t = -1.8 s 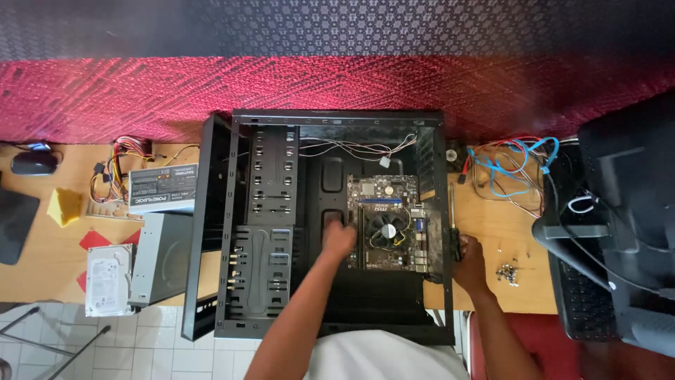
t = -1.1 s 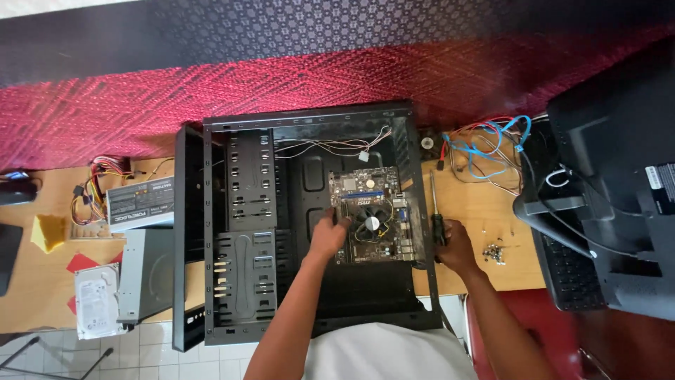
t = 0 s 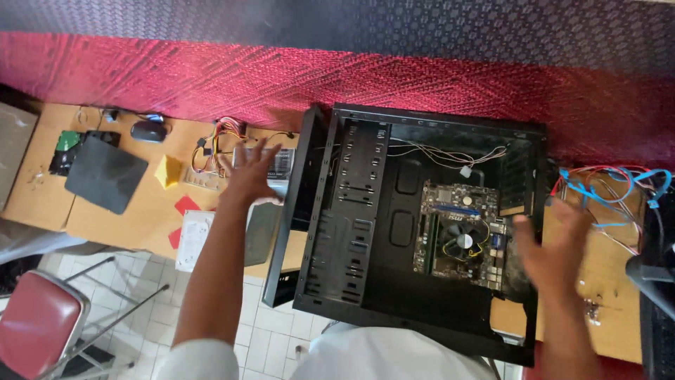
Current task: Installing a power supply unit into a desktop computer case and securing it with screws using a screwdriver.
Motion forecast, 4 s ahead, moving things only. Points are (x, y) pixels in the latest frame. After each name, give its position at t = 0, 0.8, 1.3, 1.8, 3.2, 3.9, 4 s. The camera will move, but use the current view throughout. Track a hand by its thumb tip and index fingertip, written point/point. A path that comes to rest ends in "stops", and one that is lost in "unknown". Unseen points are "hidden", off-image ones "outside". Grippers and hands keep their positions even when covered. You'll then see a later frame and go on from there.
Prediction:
gray power supply unit with cables: (270, 169) (269, 157) (268, 157) (255, 138) (242, 131) (289, 91) (311, 93)
left hand: (283, 202)/(282, 142) (283, 188)/(286, 137) (271, 185)/(274, 136) (256, 167)/(224, 122) (244, 164)/(193, 132) (301, 135)/outside (314, 140)/outside
right hand: (523, 219)/(557, 203) (468, 232)/(490, 215) (467, 232)/(487, 217) (466, 234)/(480, 223) (468, 233)/(479, 222) (432, 210)/(530, 90) (420, 209)/(544, 58)

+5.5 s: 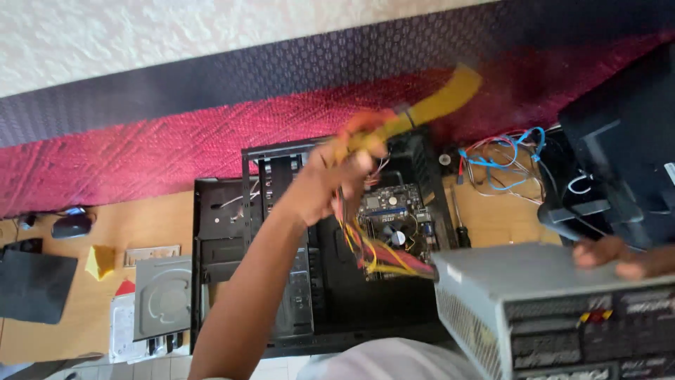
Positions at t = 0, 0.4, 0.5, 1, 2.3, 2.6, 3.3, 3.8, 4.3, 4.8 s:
gray power supply unit with cables: hidden hidden (541, 303) (504, 310) (393, 251) (393, 255) (382, 255) (379, 257) (377, 268) (392, 275)
left hand: (369, 156)/(381, 139) (370, 185)/(383, 171) (363, 178)/(371, 162) (341, 192)/(351, 178) (346, 175)/(334, 165) (334, 156)/(317, 165) (336, 179)/(336, 162) (349, 200)/(327, 168) (361, 296)/(354, 227) (371, 307)/(366, 249)

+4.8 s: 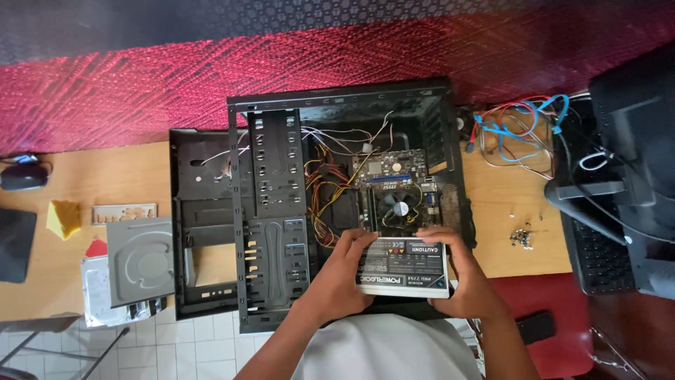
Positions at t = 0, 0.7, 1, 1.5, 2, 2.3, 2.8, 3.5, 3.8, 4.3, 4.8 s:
gray power supply unit with cables: (403, 266) (401, 272) (399, 270) (400, 265) (402, 260) (404, 265) (406, 274) (412, 280) (423, 277) (427, 276) (429, 273)
left hand: (376, 296)/(374, 234) (374, 301)/(373, 237) (374, 301)/(372, 236) (376, 296)/(374, 235) (381, 294)/(374, 236) (384, 294)/(378, 240) (384, 297)/(381, 247) (394, 283)/(384, 257) (403, 275)/(392, 258) (409, 282)/(399, 263) (417, 282)/(397, 251)
right hand: (425, 289)/(425, 242) (431, 300)/(408, 240) (430, 301)/(407, 239) (428, 306)/(410, 237) (436, 300)/(412, 234) (447, 291)/(418, 235) (457, 295)/(421, 255) (477, 249)/(462, 241) (479, 257)/(472, 248) (473, 254)/(463, 239) (480, 242)/(471, 233)

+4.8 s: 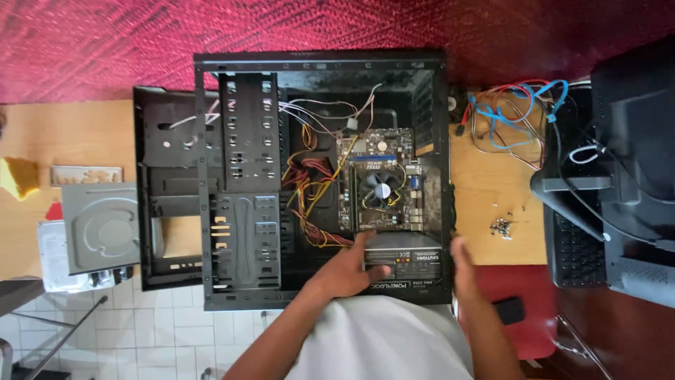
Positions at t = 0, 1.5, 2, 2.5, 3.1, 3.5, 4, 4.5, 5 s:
screwdriver with green and black handle: (452, 201) (496, 186) (507, 183) (504, 195) (501, 188) (574, 200) (526, 182) (512, 183) (537, 196)
left hand: (389, 269)/(373, 236) (391, 299)/(366, 299) (390, 299)/(372, 295) (388, 299)/(375, 293) (390, 301)/(373, 294) (401, 304)/(377, 282) (399, 308)/(365, 249) (396, 305)/(367, 285) (391, 297)/(382, 268)
right hand: (459, 232)/(451, 221) (498, 205)/(506, 196) (502, 203)/(511, 192) (503, 211)/(509, 204) (496, 203)/(505, 199) (513, 205)/(535, 209) (491, 196)/(505, 200) (505, 199)/(517, 196) (535, 216)/(538, 203)

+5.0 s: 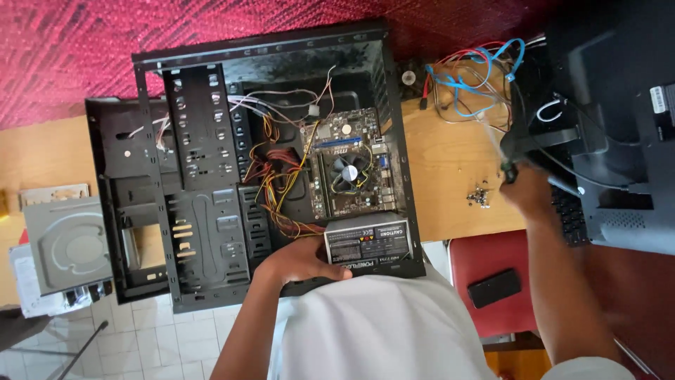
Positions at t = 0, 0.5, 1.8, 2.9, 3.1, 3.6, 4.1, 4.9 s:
gray power supply unit with cables: (367, 242) (368, 244) (350, 254) (350, 254) (350, 254) (350, 254) (361, 247) (373, 240)
screwdriver with green and black handle: (505, 161) (487, 174) (414, 214) (389, 249) (395, 250) (372, 273) (438, 248) (455, 218)
small silver screw: hidden hidden (352, 248) (289, 246) (295, 249) (289, 248) (446, 182) (463, 148)
left hand: (351, 276)/(347, 251) (355, 279)/(338, 263) (334, 261)/(352, 258) (285, 253)/(291, 241) (291, 255)/(296, 241) (288, 255)/(300, 242) (326, 258)/(308, 211) (372, 275)/(342, 226)
right hand: (507, 182)/(509, 169) (485, 187)/(496, 184) (366, 254)/(393, 245) (403, 269)/(392, 234) (412, 268)/(399, 231) (385, 279)/(370, 272) (427, 272)/(416, 254) (438, 242)/(442, 234)

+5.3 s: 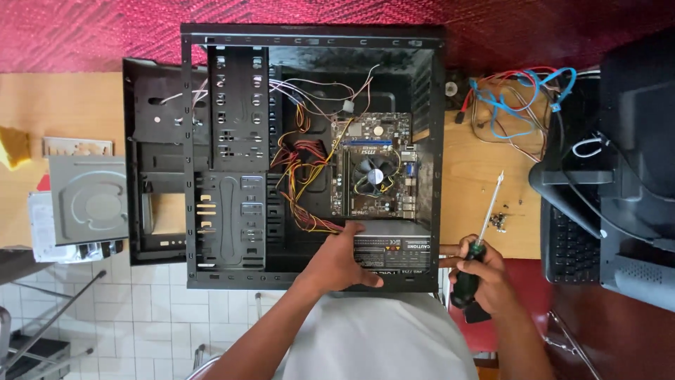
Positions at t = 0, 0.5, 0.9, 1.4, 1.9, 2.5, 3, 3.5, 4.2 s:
screwdriver with green and black handle: (479, 242) (484, 246) (474, 266) (469, 263) (503, 239) (469, 252) (466, 250) (469, 261) (454, 271)
small silver screw: (501, 174) (508, 180) (494, 213) (479, 208) (509, 194) (471, 227) (466, 226) (431, 243) (423, 258)
left hand: (382, 287)/(361, 230) (385, 284)/(365, 228) (385, 285)/(369, 232) (387, 285)/(374, 233) (405, 289)/(371, 227) (379, 246)/(365, 233) (373, 242)/(361, 235) (368, 242)/(358, 237) (366, 244)/(359, 238)
right hand: (457, 264)/(463, 253) (465, 262)/(470, 257) (431, 287)/(457, 280) (437, 280)/(459, 280) (478, 255)/(489, 248) (446, 257)/(452, 232) (443, 260)/(453, 235) (480, 269)/(472, 258) (447, 281)/(448, 247)

